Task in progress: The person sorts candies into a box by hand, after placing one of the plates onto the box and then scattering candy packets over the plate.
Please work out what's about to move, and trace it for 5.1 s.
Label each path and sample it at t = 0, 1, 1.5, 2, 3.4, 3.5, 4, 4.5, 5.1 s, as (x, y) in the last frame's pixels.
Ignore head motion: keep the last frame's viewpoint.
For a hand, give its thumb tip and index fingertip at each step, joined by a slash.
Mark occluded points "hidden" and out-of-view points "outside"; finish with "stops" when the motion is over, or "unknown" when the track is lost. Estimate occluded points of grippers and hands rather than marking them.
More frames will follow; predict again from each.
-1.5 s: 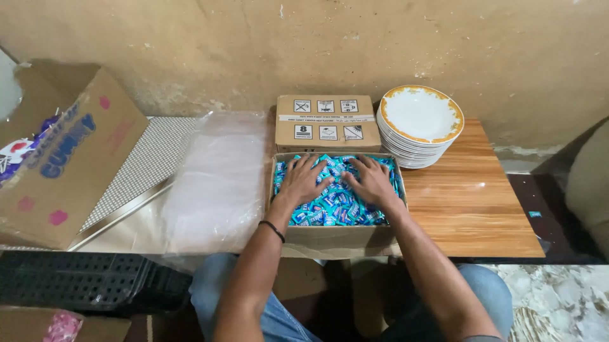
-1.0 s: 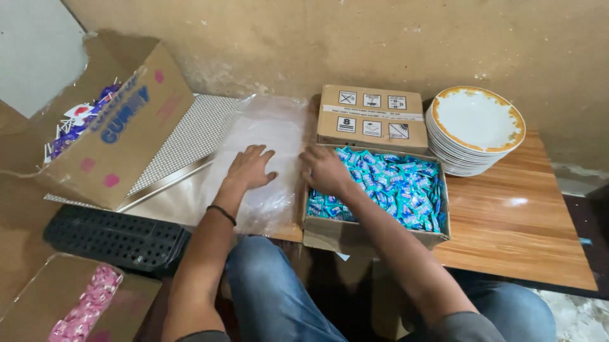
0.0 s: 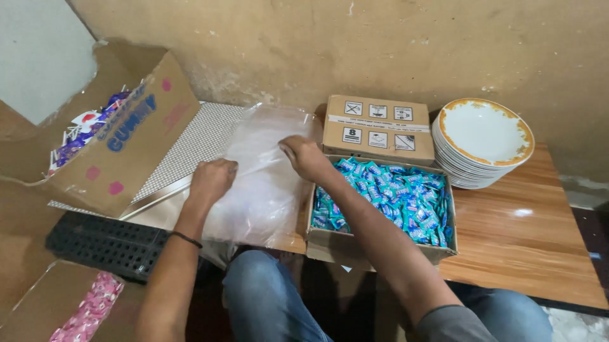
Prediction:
clear plastic bag: (257, 176) (387, 123) (405, 151) (398, 140) (408, 134) (408, 130) (386, 119) (388, 124) (389, 129)
left hand: (234, 170)/(235, 168) (342, 152)/(340, 150) (347, 142)/(358, 136) (352, 147)/(350, 141) (355, 143)/(357, 143) (357, 133)/(360, 132) (345, 101)/(346, 101) (348, 117)/(352, 113) (361, 109)/(346, 101)
right hand: (282, 148)/(279, 146) (432, 166)/(428, 158) (459, 156)/(452, 141) (444, 165)/(439, 153) (464, 161)/(485, 115) (448, 160)/(489, 113) (431, 110)/(425, 120) (435, 106)/(446, 104) (431, 117)/(431, 104)

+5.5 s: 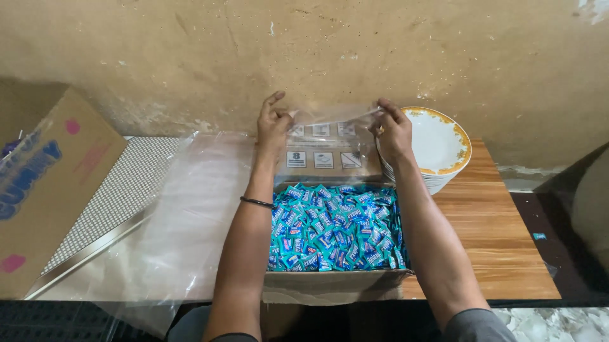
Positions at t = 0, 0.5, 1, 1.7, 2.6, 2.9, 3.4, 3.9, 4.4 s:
clear plastic bag: (331, 138) (325, 146) (326, 157) (321, 164) (321, 169) stops
left hand: (291, 118)/(281, 94) (277, 121)/(271, 106) (313, 146)/(305, 131) (277, 152)/(271, 142) (271, 169)/(265, 151) (270, 169)/(265, 151) (271, 172)/(267, 153) (271, 170)/(268, 151) (271, 162)/(263, 146)
right hand: (379, 115)/(381, 100) (362, 128)/(383, 101) (362, 148)/(363, 127) (370, 193)/(367, 168) (378, 187)/(373, 169) (378, 188)/(374, 172) (378, 192)/(375, 177) (378, 192)/(375, 178) (384, 193)/(378, 183)

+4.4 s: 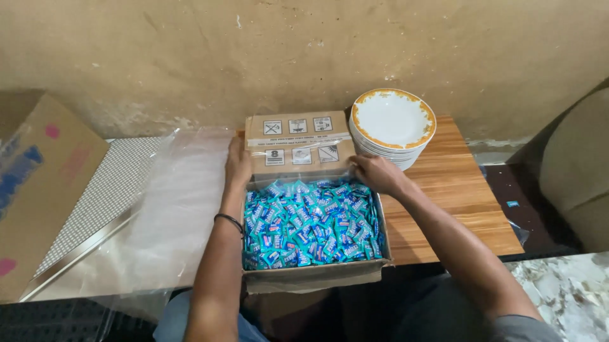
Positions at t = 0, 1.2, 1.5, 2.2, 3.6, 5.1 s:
white plate with orange rim: (393, 120) (392, 121) (395, 119) (393, 112) (339, 231) (338, 230)
left hand: (247, 149)/(239, 135) (366, 135)/(349, 138) (367, 123)/(355, 112) (356, 116)/(347, 105) (286, 199)/(272, 166) (277, 178)/(266, 185)
right hand: (357, 169)/(352, 161) (416, 136)/(430, 130) (419, 134)/(429, 130) (419, 127)/(429, 123) (366, 202)/(357, 186) (367, 199)/(358, 182)

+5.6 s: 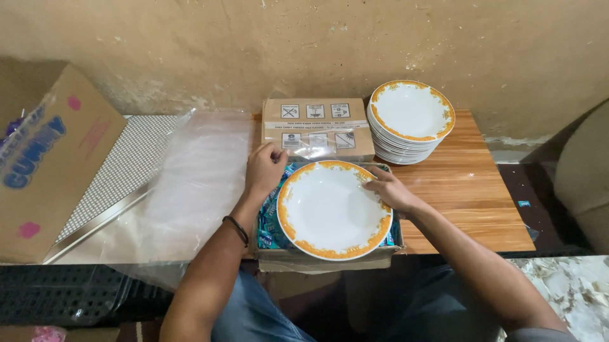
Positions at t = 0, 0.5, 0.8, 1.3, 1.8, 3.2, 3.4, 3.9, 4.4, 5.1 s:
clear plastic bag: (317, 139) (316, 139) (318, 138) (319, 137) (318, 136) (314, 118) (314, 116) (315, 102) stops
white plate with orange rim: (335, 210) (333, 212) (332, 211) (335, 201) (336, 199) (325, 170) (322, 167) (325, 156) (322, 145) (323, 139)
left hand: (286, 155)/(278, 162) (287, 158)/(281, 161) (290, 160)/(286, 160) (292, 163)/(292, 158) (289, 163)/(292, 157) (278, 151)/(278, 144) (280, 154)/(277, 143) (281, 152)/(274, 141) (280, 144)/(274, 135) (286, 147)/(278, 130)
right hand: (364, 186)/(356, 172) (367, 184)/(359, 174) (368, 183)/(361, 175) (370, 180)/(364, 171) (365, 179)/(365, 167) (363, 153)/(364, 151) (359, 155)/(364, 150) (360, 145)/(359, 149) (365, 148)/(363, 145) (357, 156)/(357, 149)

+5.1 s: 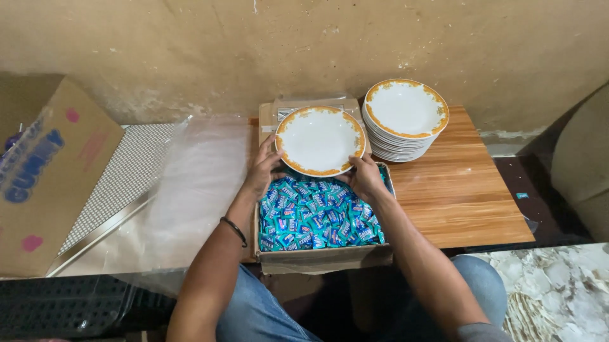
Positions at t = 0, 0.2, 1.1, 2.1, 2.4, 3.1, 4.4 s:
teal candy packet: hidden hidden hidden (350, 167) (331, 147) (325, 128) (325, 128)
teal candy packet: hidden hidden hidden hidden (327, 159) (336, 134) (300, 124)
left hand: (283, 150)/(274, 134) (283, 151)/(275, 133) (305, 197)/(295, 182) (291, 181)/(298, 179) (287, 182)/(296, 179) (287, 184)/(292, 181) (326, 176)/(315, 175)
right hand: (353, 157)/(354, 151) (353, 156)/(353, 150) (342, 197)/(351, 180) (351, 174)/(345, 168) (344, 155)/(335, 156) (316, 151)/(321, 141) (381, 163)/(380, 162)

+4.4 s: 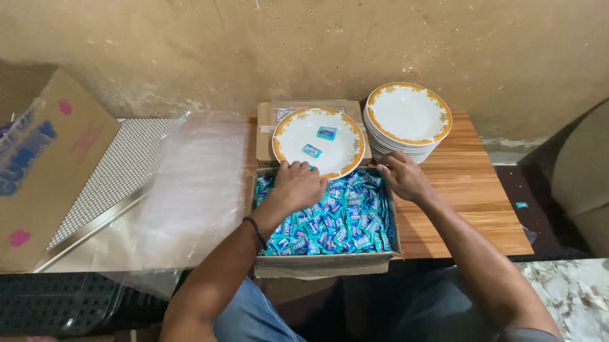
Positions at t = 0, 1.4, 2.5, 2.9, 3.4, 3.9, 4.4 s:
teal candy packet: (312, 168) (302, 131) stops
teal candy packet: hidden hidden (325, 161) (323, 158) (316, 148) (317, 136) (320, 133)
teal candy packet: hidden hidden hidden (333, 160) (333, 144) (341, 131) (337, 128)
left hand: (324, 178)/(314, 176) (305, 197)/(300, 179) (278, 183)/(282, 177) (278, 184)/(280, 176) (279, 185)/(278, 181) (278, 183)/(279, 182) (280, 186)/(278, 186)
right hand: (380, 167)/(380, 165) (355, 202)/(353, 184) (335, 161)/(326, 157) (341, 160)/(331, 154) (327, 166)/(321, 155) (317, 163)/(316, 148) (311, 151)/(317, 142)

